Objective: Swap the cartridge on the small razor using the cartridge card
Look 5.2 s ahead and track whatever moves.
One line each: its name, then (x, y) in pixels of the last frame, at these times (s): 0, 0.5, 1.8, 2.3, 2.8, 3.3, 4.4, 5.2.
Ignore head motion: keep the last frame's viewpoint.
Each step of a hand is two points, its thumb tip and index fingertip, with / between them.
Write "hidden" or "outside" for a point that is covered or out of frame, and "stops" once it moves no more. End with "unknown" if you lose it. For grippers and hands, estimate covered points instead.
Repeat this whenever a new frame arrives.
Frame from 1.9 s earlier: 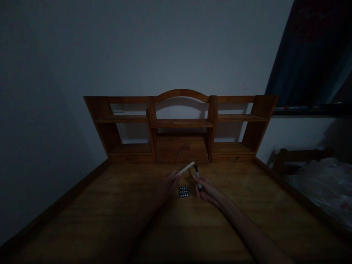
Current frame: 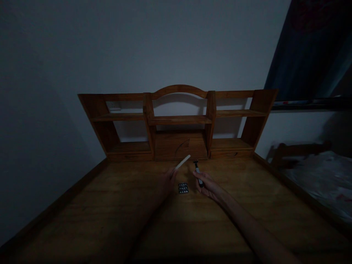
right hand: (194, 172)/(196, 181) (194, 172)/(195, 182) (194, 173)/(197, 181) (193, 174)/(195, 182) (193, 175)/(194, 182) (192, 175)/(193, 181) (190, 176)/(193, 179) (194, 173)/(194, 174)

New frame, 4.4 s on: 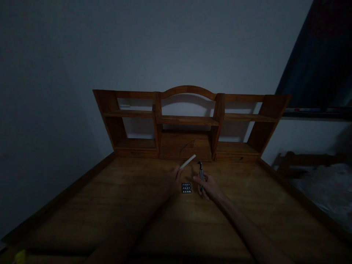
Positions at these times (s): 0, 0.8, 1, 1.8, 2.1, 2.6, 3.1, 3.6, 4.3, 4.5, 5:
small black and silver razor: (201, 177) (203, 170) (204, 170) (207, 173) (209, 174) (210, 174) (210, 173) (208, 174) stops
right hand: (195, 177)/(197, 179) (199, 173)/(198, 175) (200, 173)/(199, 175) (206, 169)/(204, 178) (208, 170)/(211, 179) (208, 170)/(212, 179) (209, 170)/(213, 178) (207, 171)/(211, 179) (205, 171)/(209, 180) stops

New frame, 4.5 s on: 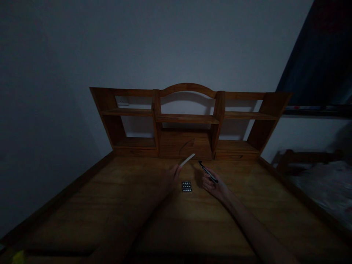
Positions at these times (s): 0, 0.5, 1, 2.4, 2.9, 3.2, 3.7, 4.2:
pale slim stick-shaped brush: (185, 161) (187, 161) (188, 162) (188, 163) (190, 164) (192, 165) (190, 164) (188, 162)
right hand: (207, 169)/(210, 178) (206, 168)/(209, 178) (202, 172)/(207, 181) stops

